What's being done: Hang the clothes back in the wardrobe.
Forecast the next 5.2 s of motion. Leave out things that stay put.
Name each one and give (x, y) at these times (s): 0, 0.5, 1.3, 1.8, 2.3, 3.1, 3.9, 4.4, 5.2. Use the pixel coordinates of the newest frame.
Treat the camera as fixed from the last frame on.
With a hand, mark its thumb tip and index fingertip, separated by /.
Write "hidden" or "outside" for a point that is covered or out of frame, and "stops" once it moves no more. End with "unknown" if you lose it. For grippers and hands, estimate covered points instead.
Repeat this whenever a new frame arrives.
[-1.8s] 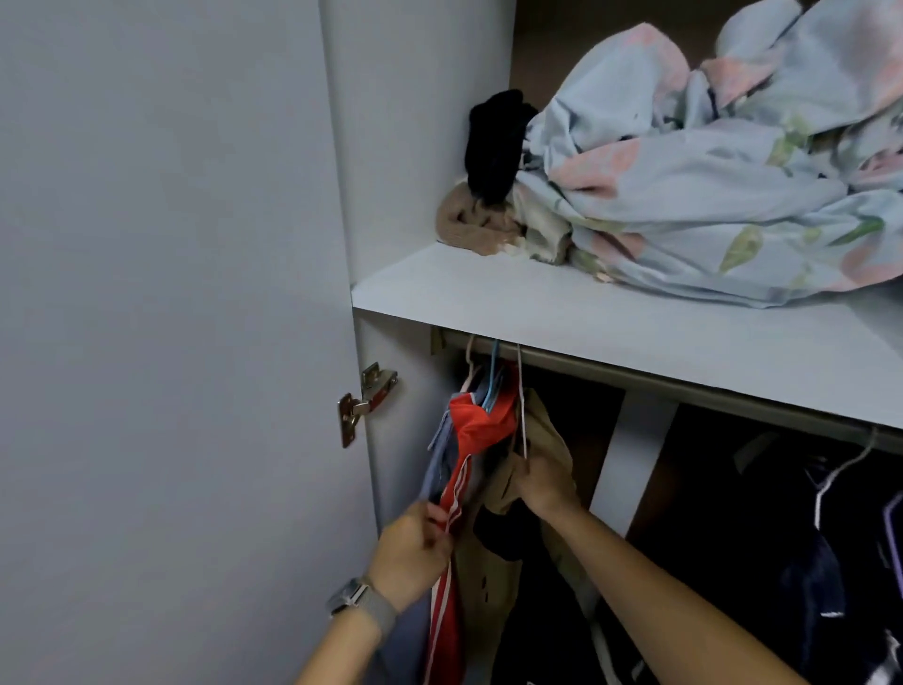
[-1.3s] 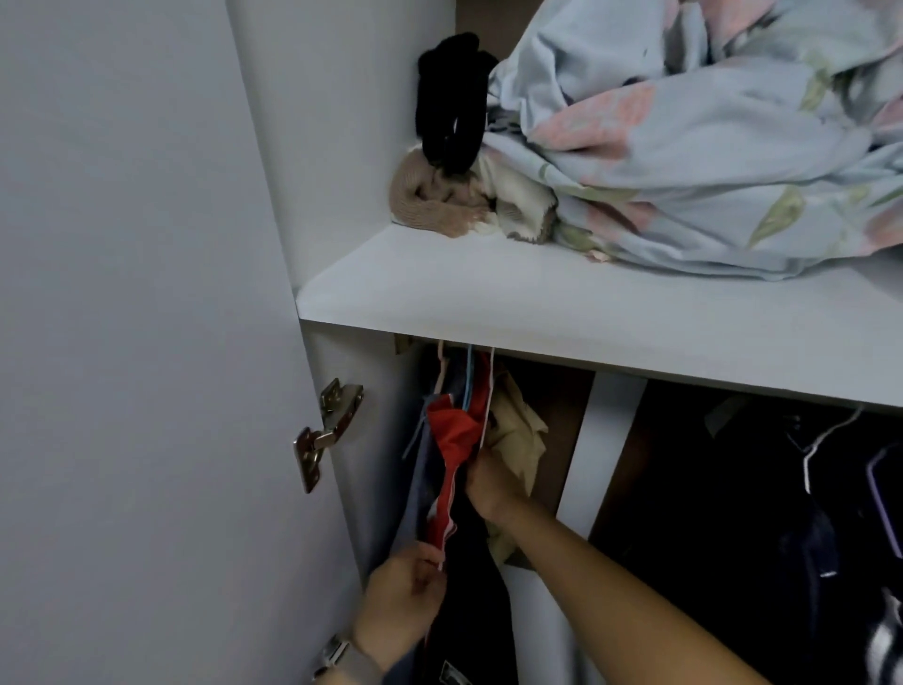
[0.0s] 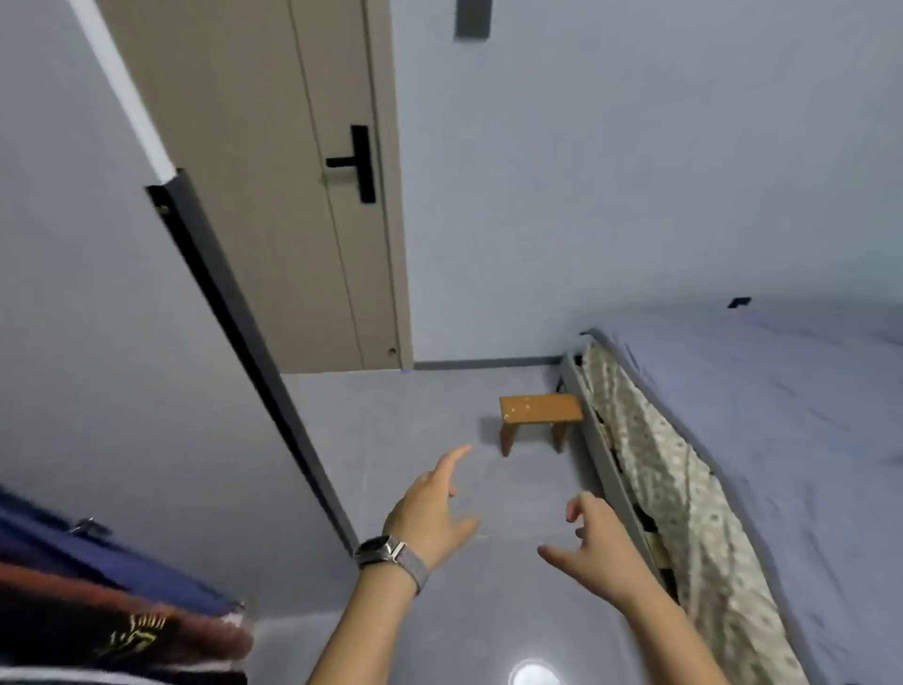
left hand: (479, 513)/(473, 441) outside/(798, 638) outside outside outside outside outside outside outside
right hand: (536, 548)/(566, 523) outside outside outside outside outside outside outside outside

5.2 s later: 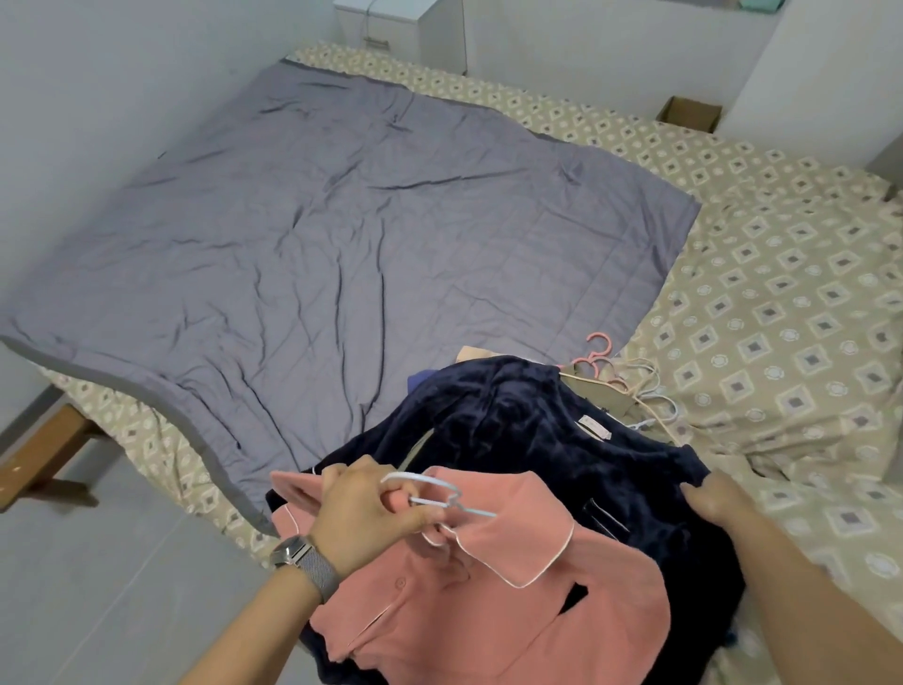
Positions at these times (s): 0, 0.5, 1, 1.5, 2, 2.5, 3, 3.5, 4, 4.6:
pink pajama shirt on hanger: (480, 600) (483, 595) (441, 616) outside outside outside hidden hidden hidden hidden
navy velvet pajama top on hanger: (564, 473) (548, 462) (600, 661) hidden hidden hidden hidden hidden hidden hidden
left hand: (477, 481)/(447, 490) (438, 519)/(413, 516) (431, 505)/(391, 506) outside unknown
right hand: (680, 487)/(706, 489) (664, 451)/(679, 472) (577, 588)/(648, 635) outside unknown

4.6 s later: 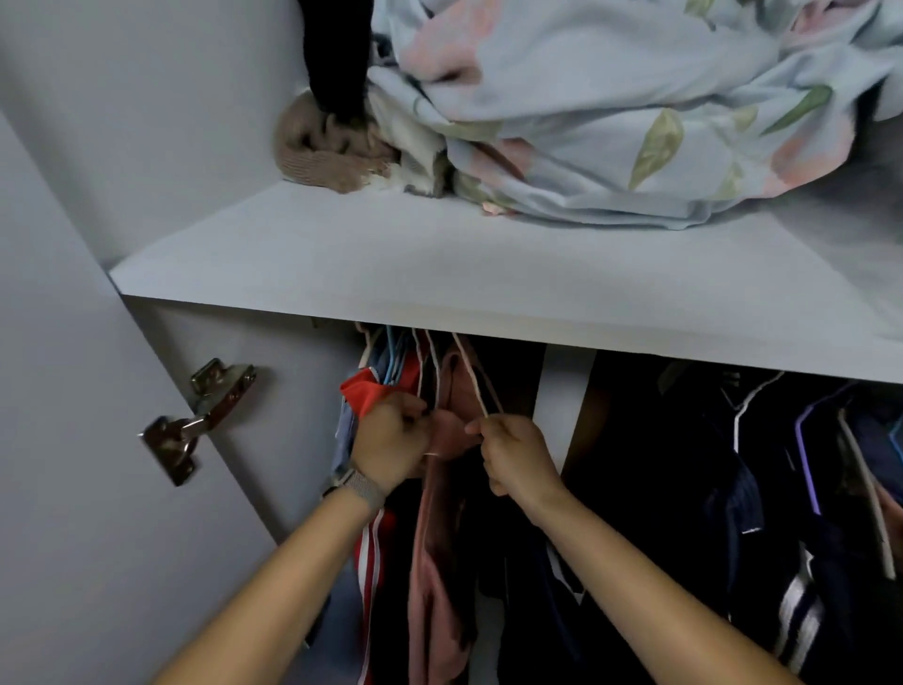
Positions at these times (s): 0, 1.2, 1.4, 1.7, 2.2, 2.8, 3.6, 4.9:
pink pajama shirt on hanger: (440, 537) (426, 543) (429, 556) (439, 513) hidden hidden hidden hidden
navy velvet pajama top on hanger: (529, 579) (461, 576) (462, 611) (487, 618) hidden hidden hidden hidden
left hand: (427, 419)/(428, 413) (440, 494)/(428, 499) (468, 519)/(455, 530) (549, 546)/(542, 517) outside unknown
right hand: (487, 425)/(463, 433) (449, 414)/(451, 406) (463, 474)/(473, 440) (612, 677)/(625, 640) unknown

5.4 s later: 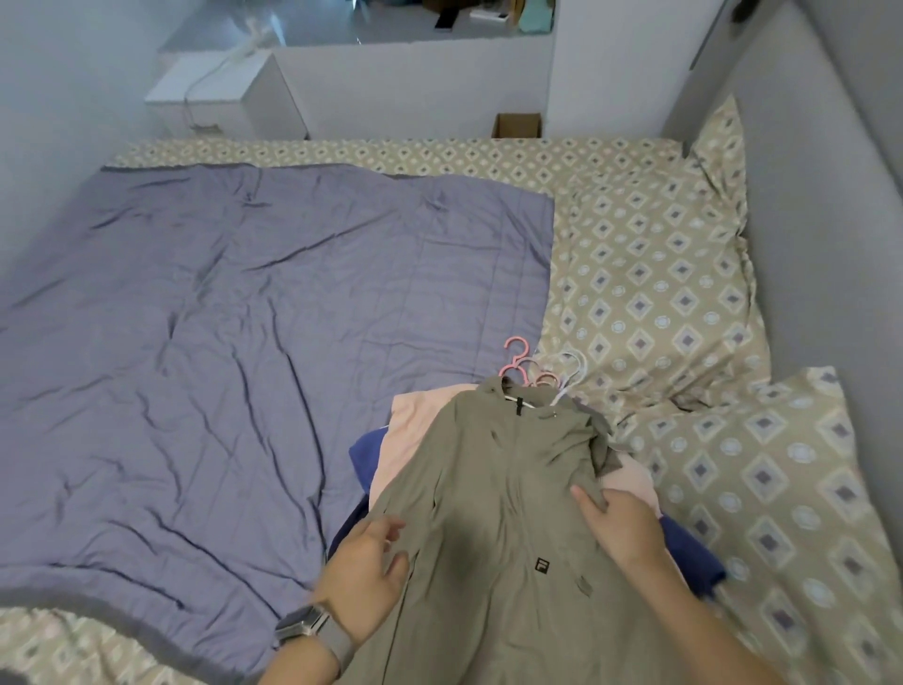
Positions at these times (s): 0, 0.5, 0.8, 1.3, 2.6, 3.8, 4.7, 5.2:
olive zip jacket on hanger: (508, 551) (478, 611) (468, 656) outside (495, 586) outside outside hidden
pale pink top on hanger: (416, 424) (416, 424) (416, 424) (416, 424) (512, 459) outside outside hidden
left hand: (404, 547)/(406, 515) (430, 531)/(421, 516) (422, 612)/(374, 614) outside (458, 500)/(423, 509) outside unknown
right hand: (574, 489)/(586, 513) (607, 636)/(680, 652) outside outside (619, 470)/(635, 455) outside unknown

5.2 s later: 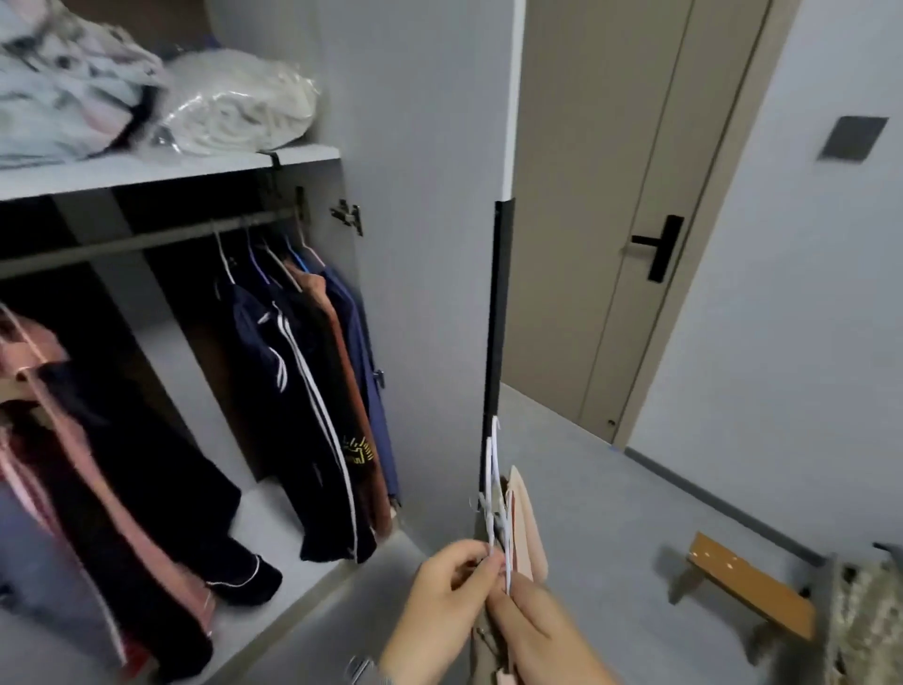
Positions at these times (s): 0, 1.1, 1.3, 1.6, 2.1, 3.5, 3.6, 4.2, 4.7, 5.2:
olive zip jacket on hanger: (487, 636) (139, 380) (130, 398) (116, 405) (113, 400) hidden hidden hidden hidden hidden
pale pink top on hanger: (525, 551) (193, 309) (164, 306) (139, 302) (129, 328) (201, 387) (201, 387) hidden hidden hidden
left hand: (508, 554)/(510, 568) (60, 281)/(79, 289) (47, 294)/(72, 308) (39, 320)/(9, 313) (62, 322)/(25, 307) (390, 408)/(395, 392) (448, 440)/(460, 417) outside outside unknown
right hand: (514, 606)/(489, 627) (188, 303)/(177, 315) (176, 301)/(160, 306) (161, 296)/(146, 301) (100, 302)/(98, 314) (437, 448)/(446, 437) (500, 493)/(516, 477) outside unknown

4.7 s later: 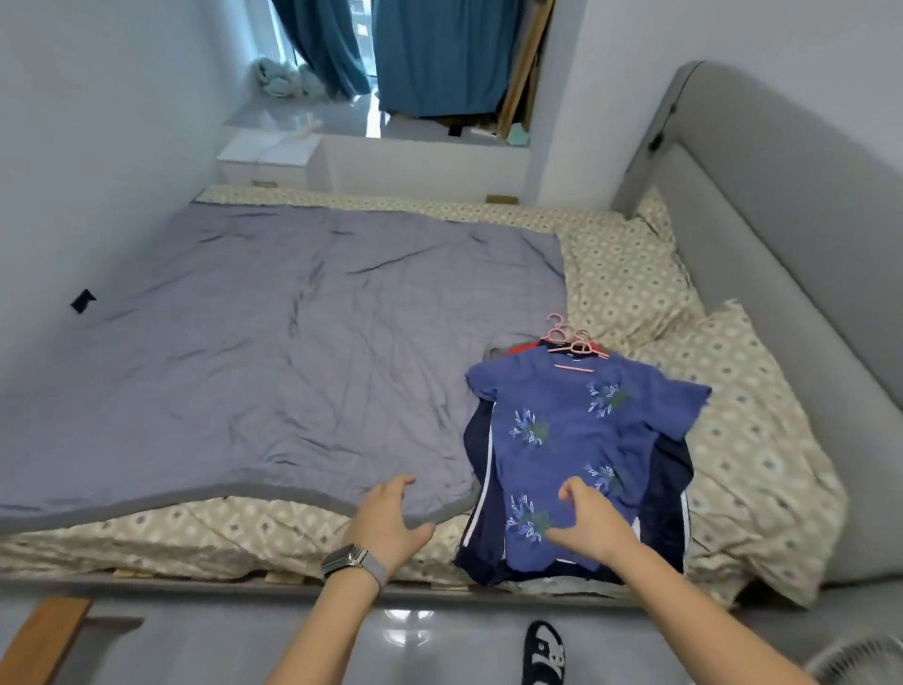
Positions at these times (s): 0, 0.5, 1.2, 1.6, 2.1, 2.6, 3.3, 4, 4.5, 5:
blue floral top on pink hanger: (571, 452) (571, 452) (571, 452) (567, 446) (592, 428) (596, 435) (607, 426) (468, 564) outside hidden
navy and white jacket on hanger: (487, 501) (487, 501) (487, 501) (487, 501) (487, 501) (557, 400) (578, 395) (441, 484) outside outside
left hand: (437, 521)/(416, 474) (567, 399)/(545, 377) (563, 344)/(551, 334) (563, 346)/(551, 336) (567, 336)/(550, 318) (572, 327)/(555, 350) (579, 315)/(559, 320) (459, 462)/(411, 502) unknown
right hand: (547, 534)/(563, 505) (648, 418)/(650, 406) (638, 377)/(632, 366) (629, 374)/(631, 361) (631, 339)/(656, 340) (613, 366)/(614, 358) (647, 313)/(666, 328) (524, 458)/(493, 457) unknown

